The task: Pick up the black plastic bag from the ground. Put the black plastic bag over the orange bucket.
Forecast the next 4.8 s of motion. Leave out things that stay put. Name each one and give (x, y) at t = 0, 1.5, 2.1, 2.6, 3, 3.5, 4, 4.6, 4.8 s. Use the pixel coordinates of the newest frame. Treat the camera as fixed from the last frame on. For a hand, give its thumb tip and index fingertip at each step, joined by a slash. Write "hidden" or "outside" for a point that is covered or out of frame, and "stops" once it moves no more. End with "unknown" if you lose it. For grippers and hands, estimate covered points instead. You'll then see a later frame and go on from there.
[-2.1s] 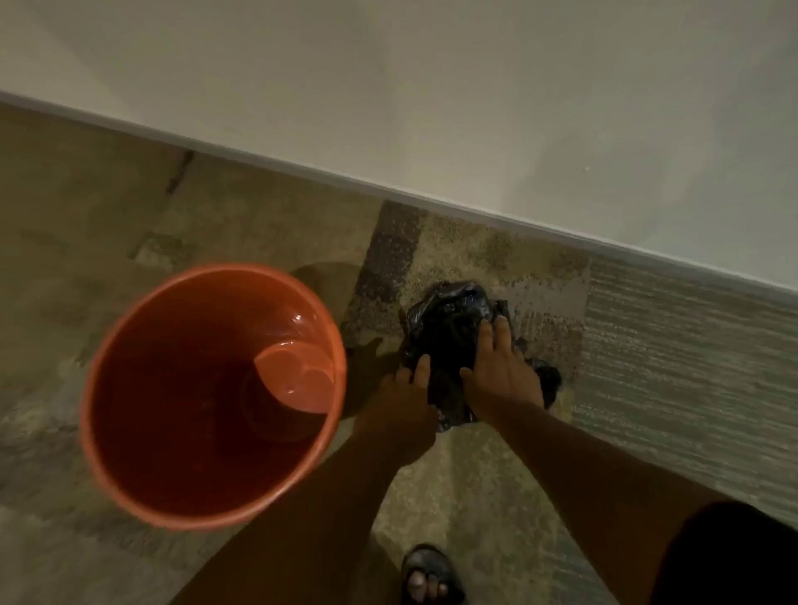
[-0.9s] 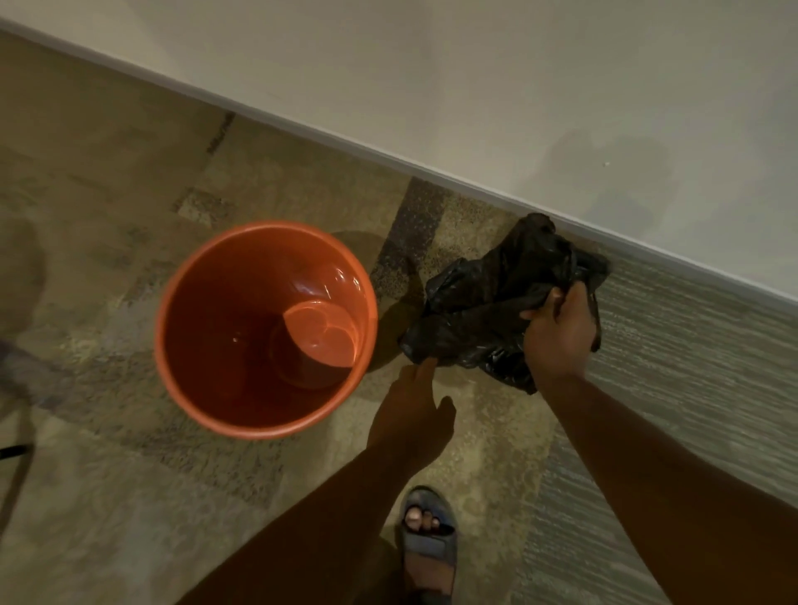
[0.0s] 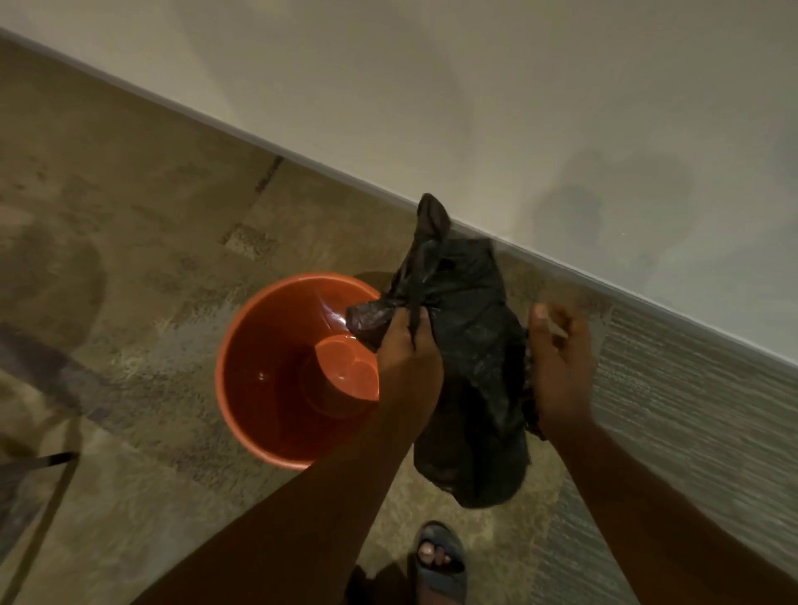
black plastic bag: (464, 355) (354, 255) (318, 320) (273, 345) (290, 361) (332, 402) (343, 417) (319, 379) (311, 334)
left hand: (423, 309)/(432, 302) (268, 262)/(284, 278) (213, 323)/(173, 300) (82, 332)/(104, 348) (271, 378)/(285, 355) (305, 456)/(318, 457) (302, 515)/(278, 448) (256, 395)/(231, 344) (252, 367)/(228, 305)
right hand: (534, 308)/(539, 308) (369, 336)/(354, 336) (342, 289)/(365, 302) (356, 277)/(379, 286) (341, 302)/(357, 333) (423, 329)/(419, 327) (440, 373)/(444, 362) (389, 352)/(399, 312) (374, 327)/(378, 287)

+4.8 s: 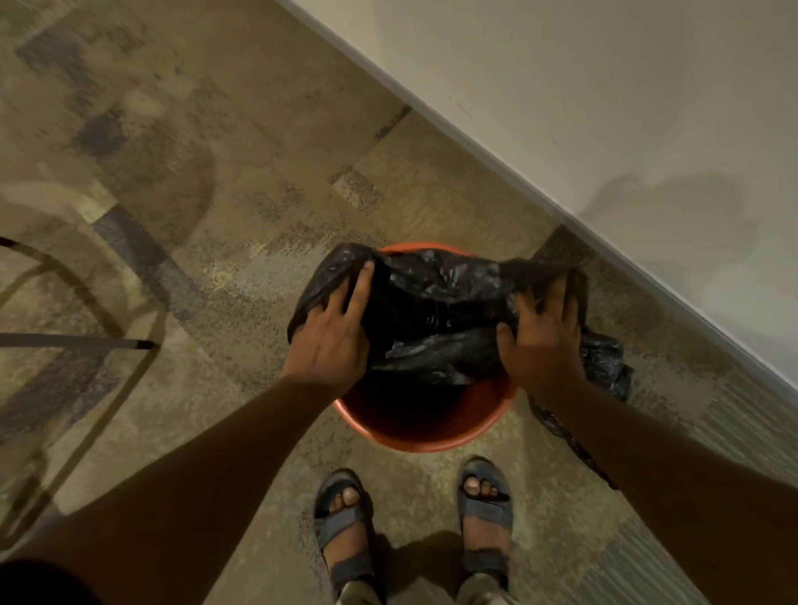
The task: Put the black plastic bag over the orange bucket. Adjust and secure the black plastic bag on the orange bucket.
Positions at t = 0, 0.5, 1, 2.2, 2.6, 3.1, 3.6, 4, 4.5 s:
black plastic bag: (434, 314) (419, 289) (414, 278) (424, 346) (427, 352) (429, 343) stops
left hand: (369, 332)/(368, 261) (373, 286)/(375, 259) (374, 265)/(361, 234) (415, 448)/(422, 472) (414, 472)/(417, 489) (494, 461)/(485, 505) (496, 436)/(495, 397) (481, 386)/(476, 360) (420, 359)/(424, 330)
right hand: (499, 326)/(514, 283) (445, 283)/(449, 270) (433, 235)/(443, 243) (523, 362)/(519, 372) (530, 390)/(523, 404) (523, 399)/(515, 387) (524, 362)/(506, 364) (539, 305)/(493, 318) (521, 315)/(517, 311)

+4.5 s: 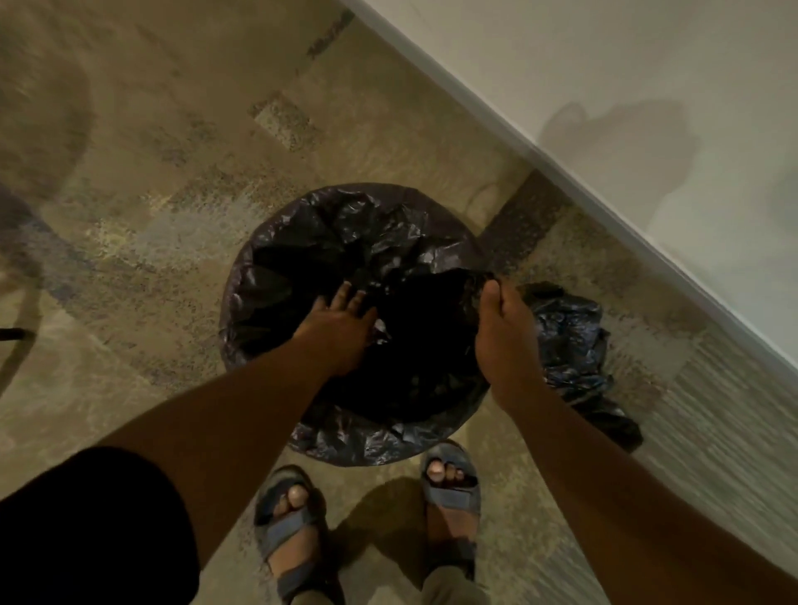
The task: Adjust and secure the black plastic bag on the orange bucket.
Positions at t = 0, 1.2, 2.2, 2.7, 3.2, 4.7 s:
black plastic bag: (372, 322) (376, 322) (366, 327) (368, 330) (380, 266) (408, 47)
orange bucket: (372, 324) (372, 324) (372, 324) (367, 334) (380, 267) (407, 55)
left hand: (369, 337)/(374, 302) (356, 313)/(353, 304) (258, 295)/(241, 271) (248, 357)/(252, 356) (257, 286)/(265, 287) (299, 31)/(293, 66)
right hand: (491, 281)/(485, 275) (407, 392)/(410, 389) (492, 281)/(479, 278) (482, 355)/(482, 375) (497, 290)/(494, 313) (529, 33)/(538, 57)

